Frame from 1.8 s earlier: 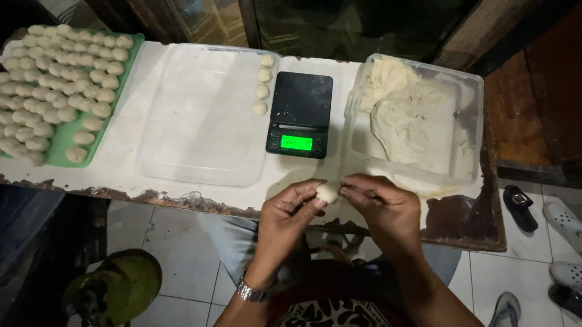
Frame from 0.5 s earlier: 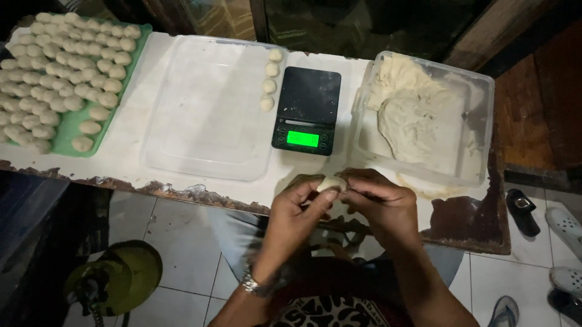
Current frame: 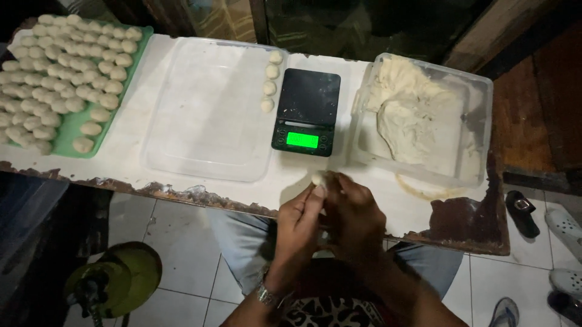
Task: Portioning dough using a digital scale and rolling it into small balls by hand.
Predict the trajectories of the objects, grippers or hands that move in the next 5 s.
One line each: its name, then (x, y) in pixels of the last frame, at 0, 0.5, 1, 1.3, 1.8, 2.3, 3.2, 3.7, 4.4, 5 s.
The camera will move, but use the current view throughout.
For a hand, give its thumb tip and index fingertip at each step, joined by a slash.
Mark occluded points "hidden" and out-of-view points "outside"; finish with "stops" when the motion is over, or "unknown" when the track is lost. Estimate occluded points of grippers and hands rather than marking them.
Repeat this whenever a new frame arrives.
small dough ball: (319, 180) (309, 193) hidden hidden hidden hidden (328, 194) (307, 190) (259, 149) (258, 49)
left hand: (323, 189)/(337, 191) (296, 198)/(307, 188) (294, 178)/(306, 169) (272, 180)/(291, 150) (291, 192)/(302, 179) (290, 206)/(290, 173) (332, 206)/(310, 162) (316, 203)/(307, 174) (267, 156)/(257, 136) (263, 53)/(260, 40)
right hand: (321, 210)/(331, 178) (317, 200)/(313, 183) (294, 211)/(296, 172) (290, 217)/(286, 183) (280, 216)/(267, 177) (282, 206)/(273, 165) (330, 186)/(314, 173) (321, 185)/(309, 170) (350, 196)/(351, 187) (350, 202)/(351, 189)

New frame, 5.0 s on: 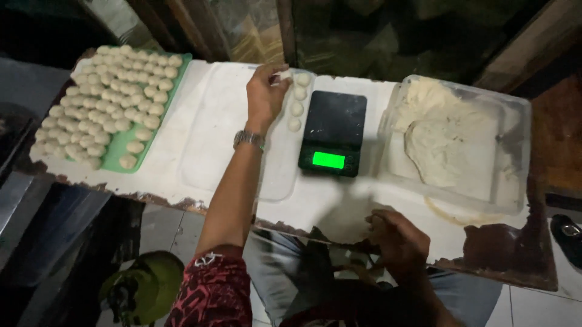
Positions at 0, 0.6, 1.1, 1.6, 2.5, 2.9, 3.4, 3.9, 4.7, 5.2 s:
small dough ball: hidden hidden hidden hidden hidden hidden (489, 152) (553, 136) (441, 169) (433, 172)
left hand: (289, 79)/(287, 67) (290, 75)/(292, 58) (329, 98)/(328, 97) (449, 200)/(454, 189) (449, 201)/(441, 167) (451, 196)/(443, 162) (453, 198)/(446, 158) (453, 204)/(438, 173) (444, 164)/(437, 142) (440, 168)/(441, 157)
right hand: (375, 226)/(376, 213) (378, 223)/(375, 219) (430, 212)/(434, 209) (447, 169)/(457, 164) (449, 175)/(457, 149) (456, 165)/(465, 152) (491, 151)/(493, 142) (553, 139)/(561, 125) (461, 187)/(456, 172) (488, 194)/(501, 158)

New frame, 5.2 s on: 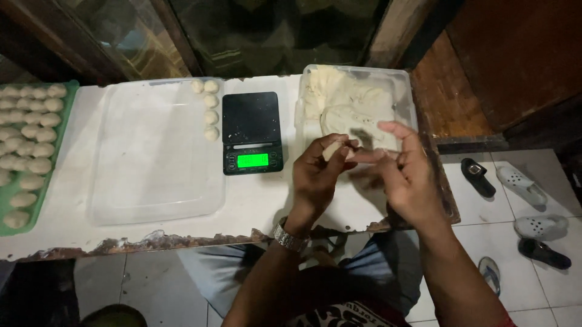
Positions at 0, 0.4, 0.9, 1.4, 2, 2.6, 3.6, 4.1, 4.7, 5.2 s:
small dough ball: (337, 152) (311, 152) (337, 147) (345, 147) (329, 159) (306, 194) hidden hidden hidden (274, 216)
left hand: (341, 146)/(341, 136) (320, 157)/(319, 140) (347, 148)/(344, 138) (353, 149)/(352, 140) (324, 162)/(330, 142) (317, 196)/(319, 172) (272, 225)/(273, 186) (249, 214)/(283, 189) (268, 202)/(275, 187) (240, 229)/(234, 180)
right hand: (380, 160)/(384, 127) (399, 152)/(398, 137) (378, 156)/(379, 148) (402, 117)/(407, 111) (354, 187)/(338, 165) (381, 193)/(392, 152) (282, 220)/(289, 160) (246, 243)/(257, 198) (278, 221)/(255, 179) (283, 218)/(284, 197)

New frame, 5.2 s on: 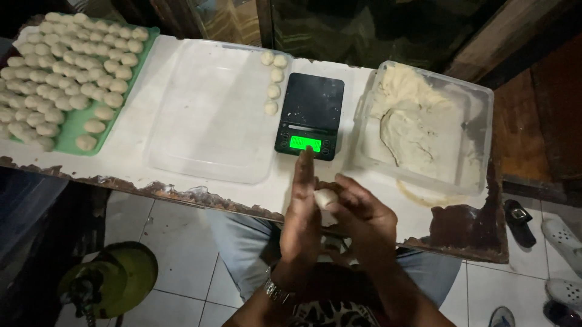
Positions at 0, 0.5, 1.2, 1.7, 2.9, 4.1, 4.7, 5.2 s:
small dough ball: (326, 200) (314, 178) (316, 101) (318, 103) (318, 103) (344, 171) (342, 186) (318, 173)
left hand: (301, 203)/(302, 154) (321, 183)/(322, 169) (314, 105)/(319, 82) (339, 200)/(349, 192) (302, 126)/(313, 100) (351, 183)/(354, 157) (335, 191)/(339, 176) (336, 175)/(326, 169)
right hand: (331, 204)/(334, 185) (371, 197)/(357, 178) (371, 198)/(366, 188) (373, 201)/(369, 201) (379, 197)/(368, 203) (359, 180)/(361, 168) (366, 186)/(363, 178) (357, 198)/(365, 192)

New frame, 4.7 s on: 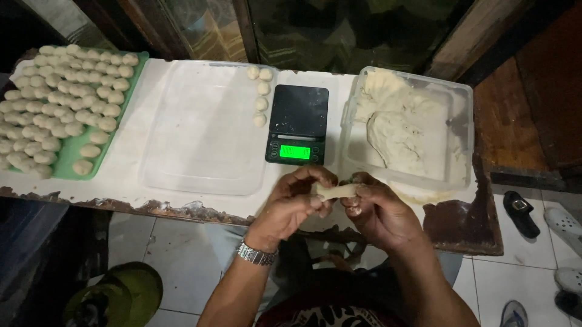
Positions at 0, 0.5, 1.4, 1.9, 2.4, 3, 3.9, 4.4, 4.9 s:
small dough ball: (331, 192) (308, 180) (300, 109) stops
tiny pinch of dough: hidden hidden hidden hidden hidden hidden hidden (412, 152) (378, 170)
left hand: (323, 197)/(327, 182) (326, 180)/(315, 176) (321, 108)/(311, 104) (327, 117)/(311, 98) (311, 183)/(316, 197) (334, 197)/(337, 191) (335, 194)/(339, 191) (338, 193)/(339, 186) (378, 171)/(371, 166)
right hand: (355, 190)/(353, 182) (347, 202)/(354, 196) (404, 133)/(404, 130) (420, 139)/(427, 131) (419, 141)/(419, 134) (408, 145)/(414, 135) (422, 153)/(425, 148) (422, 153)/(415, 145) (392, 185)/(382, 164)

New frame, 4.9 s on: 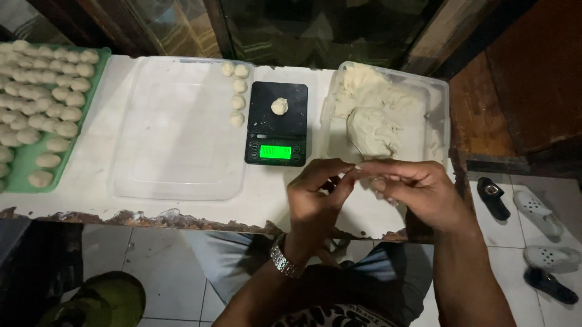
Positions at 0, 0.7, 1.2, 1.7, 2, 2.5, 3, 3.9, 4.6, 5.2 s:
small dough ball: (279, 106) (279, 106) (279, 106) (279, 106) (279, 106) (279, 106) (279, 106) (280, 105) (332, 190) (326, 207)
tiny pinch of dough: (358, 169) (356, 170) (350, 184) (391, 146) (391, 147) (395, 138) (370, 135) (401, 160) hidden hidden
left hand: (358, 170)/(352, 166) (348, 179)/(349, 166) (340, 183)/(340, 176) (273, 101)/(277, 92) (280, 120)/(279, 94) (256, 146)/(258, 148) (302, 196)/(300, 196) (289, 114)/(276, 94) (330, 207)/(326, 176) (318, 207)/(326, 206)
right hand: (374, 184)/(363, 162) (358, 175)/(360, 165) (354, 182)/(355, 185) (393, 150)/(394, 146) (394, 150)/(395, 147) (402, 141)/(397, 133) (376, 132)/(376, 133) (403, 165)/(404, 152) (337, 199)/(341, 179) (335, 218)/(331, 209)

